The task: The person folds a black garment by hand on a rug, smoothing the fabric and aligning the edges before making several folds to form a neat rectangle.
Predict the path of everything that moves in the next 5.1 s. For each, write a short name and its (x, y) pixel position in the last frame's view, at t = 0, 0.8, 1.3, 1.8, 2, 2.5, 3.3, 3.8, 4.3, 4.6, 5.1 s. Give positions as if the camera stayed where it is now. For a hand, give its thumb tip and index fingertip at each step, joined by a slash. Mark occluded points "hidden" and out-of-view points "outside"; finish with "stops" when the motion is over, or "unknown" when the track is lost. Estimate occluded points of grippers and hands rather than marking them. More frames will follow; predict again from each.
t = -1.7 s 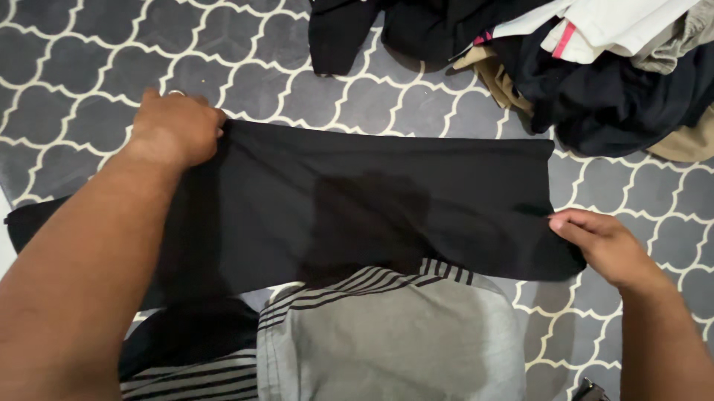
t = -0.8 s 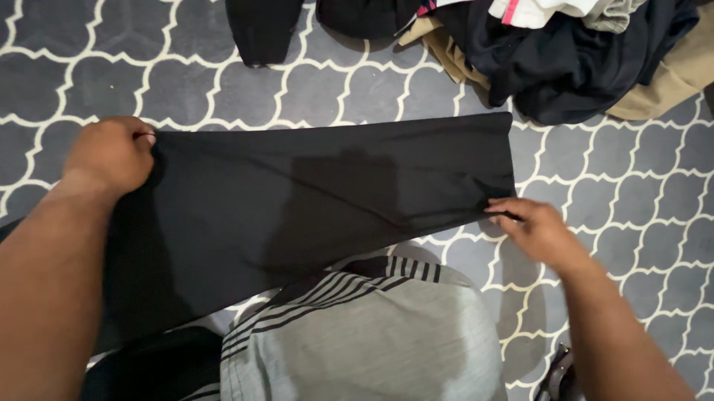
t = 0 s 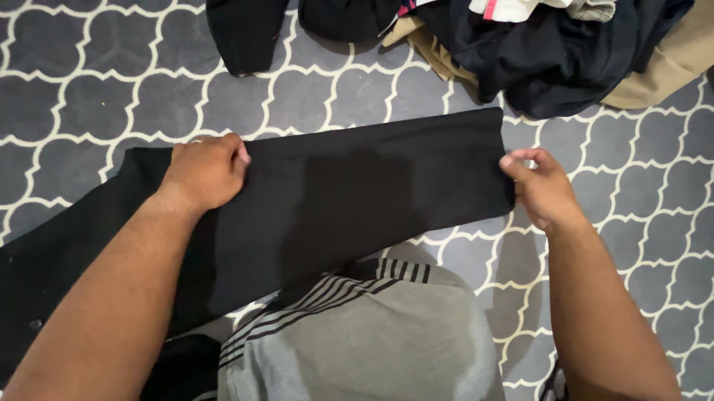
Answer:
black trousers: (234, 225) (234, 230) (237, 232) (217, 246) (221, 244) (229, 225) (226, 229) (209, 241) (218, 248) (225, 242) (228, 239)
left hand: (247, 159)/(241, 155) (241, 159)/(237, 149) (238, 199)/(220, 192) (10, 400)/outside (2, 399)/outside (41, 367)/(48, 367) (32, 325)/outside (249, 320)/(256, 266) (212, 221)/(206, 174) (178, 221)/(175, 215) (140, 211)/(139, 201)
right hand: (507, 162)/(513, 156) (533, 125)/(543, 113) (491, 199)/(491, 194) (500, 182)/(507, 184) (512, 170)/(511, 174) (530, 182)/(544, 172) (513, 162)/(529, 144) (436, 134)/(444, 130) (365, 190)/(360, 171) (389, 192)/(376, 180) (440, 221)/(440, 206)

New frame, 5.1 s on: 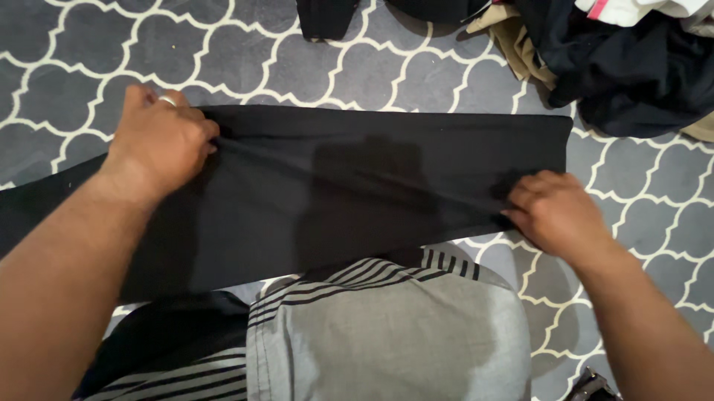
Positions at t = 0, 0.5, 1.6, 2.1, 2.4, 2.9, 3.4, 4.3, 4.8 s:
black trousers: (273, 198) (275, 194) (278, 199) (268, 194) (271, 195) (272, 195) (253, 202) (266, 191) (263, 189)
left hand: (209, 149)/(208, 139) (196, 120)/(213, 103) (206, 117)/(208, 109) (229, 123)/(225, 117) (222, 107)/(221, 104) (220, 99)/(218, 87) (136, 271)/(113, 252) (29, 318)/outside (13, 293)/outside
right hand: (507, 214)/(512, 199) (567, 183)/(566, 183) (560, 185)/(556, 162) (542, 147)/(549, 142) (548, 124)/(549, 131) (540, 111)/(559, 109) (553, 203)/(556, 195) (578, 192)/(585, 181) (574, 192)/(590, 179)

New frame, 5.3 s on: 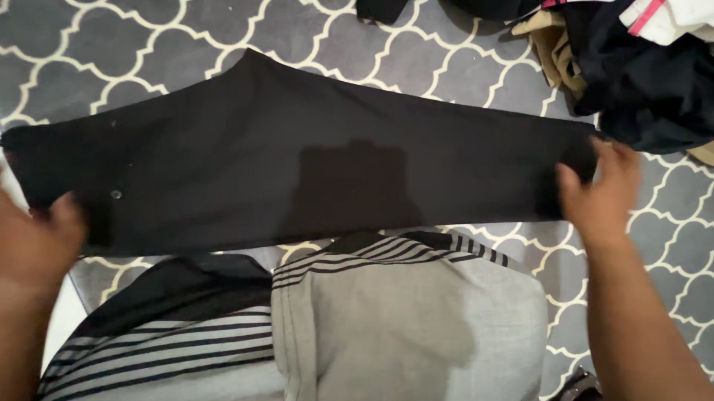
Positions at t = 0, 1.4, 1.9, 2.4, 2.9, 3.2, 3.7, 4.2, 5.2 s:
left hand: (101, 184)/(59, 150) (143, 229)/(101, 144) (149, 231)/(100, 138) (148, 244)/(107, 132) (150, 242)/(106, 128) (149, 241)/(108, 128) (153, 241)/(113, 127) (157, 239)/(116, 128) (158, 237)/(113, 126)
right hand: (554, 173)/(585, 147) (293, 201)/(280, 144) (287, 127)/(305, 69) (143, 220)/(137, 143) (136, 147)/(123, 131) (157, 108)/(160, 111) (157, 77)/(161, 71) (144, 178)/(144, 176) (291, 259)/(271, 201)

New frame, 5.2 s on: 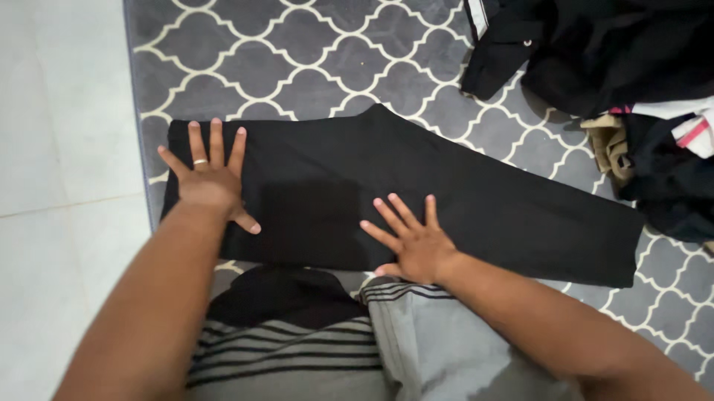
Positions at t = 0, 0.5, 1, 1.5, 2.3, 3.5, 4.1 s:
left hand: (256, 232)/(240, 129) (351, 229)/(344, 175) (373, 255)/(355, 183) (402, 271)/(419, 244) (352, 114)/(345, 83) (358, 193)/(366, 183) (350, 183)/(346, 153)
right hand: (377, 268)/(365, 214) (431, 251)/(438, 205) (430, 249)/(434, 211) (472, 218)/(475, 202) (559, 234)/(587, 221) (488, 207)/(495, 160) (345, 207)/(353, 153)

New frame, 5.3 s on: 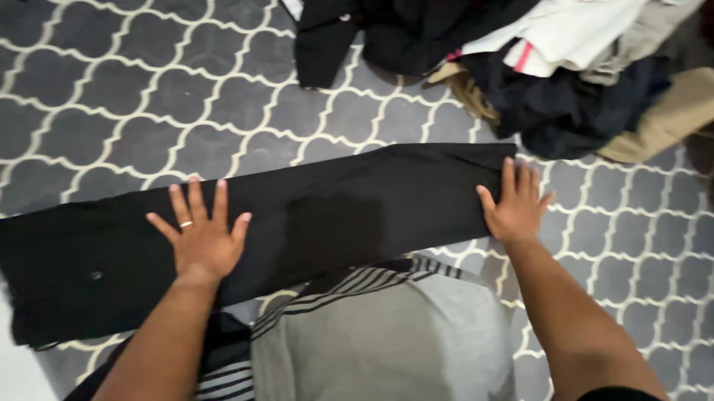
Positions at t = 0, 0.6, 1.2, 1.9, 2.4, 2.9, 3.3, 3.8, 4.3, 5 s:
black trousers: (268, 234) (282, 229) (243, 244) (230, 247) (217, 250) (215, 243) (213, 248) stops
left hand: (247, 216)/(221, 182) (337, 223)/(316, 181) (343, 227)/(327, 187) (317, 177)/(310, 174) (282, 175)/(269, 169) (288, 193)/(273, 190) (305, 174)/(289, 156) (321, 188)/(286, 148) (304, 184)/(294, 155) (279, 219)/(266, 214)
right hand: (479, 188)/(512, 162) (511, 187)/(515, 191) (395, 187)/(406, 175) (315, 221)/(318, 207) (382, 193)/(389, 173) (387, 216)/(399, 179) (360, 253)/(360, 202) (305, 287)/(326, 229) (348, 280)/(383, 244) (364, 285)/(394, 274)

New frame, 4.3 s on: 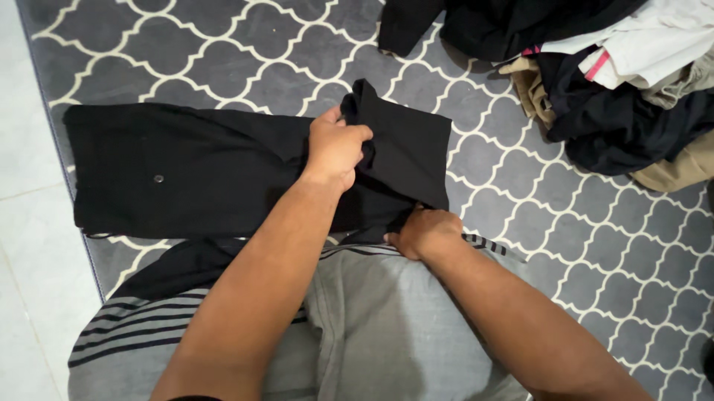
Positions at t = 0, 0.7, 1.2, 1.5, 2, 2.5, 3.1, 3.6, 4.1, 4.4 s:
left hand: (367, 133)/(360, 104) (330, 163)/(315, 157) (306, 176)/(294, 171) (305, 169)/(289, 174) (318, 221)/(310, 202) (312, 222)/(305, 205) (306, 222)/(295, 211) (308, 219)/(281, 154) (313, 203)/(301, 165) (313, 201)/(310, 155)
right hand: (385, 235)/(420, 210) (402, 241)/(428, 239) (402, 243)/(423, 240) (357, 169)/(359, 145) (316, 163)/(307, 136) (314, 150)/(312, 133) (304, 138)/(305, 133) (301, 136)/(310, 114) (292, 139)/(300, 116) (397, 124)/(428, 99)

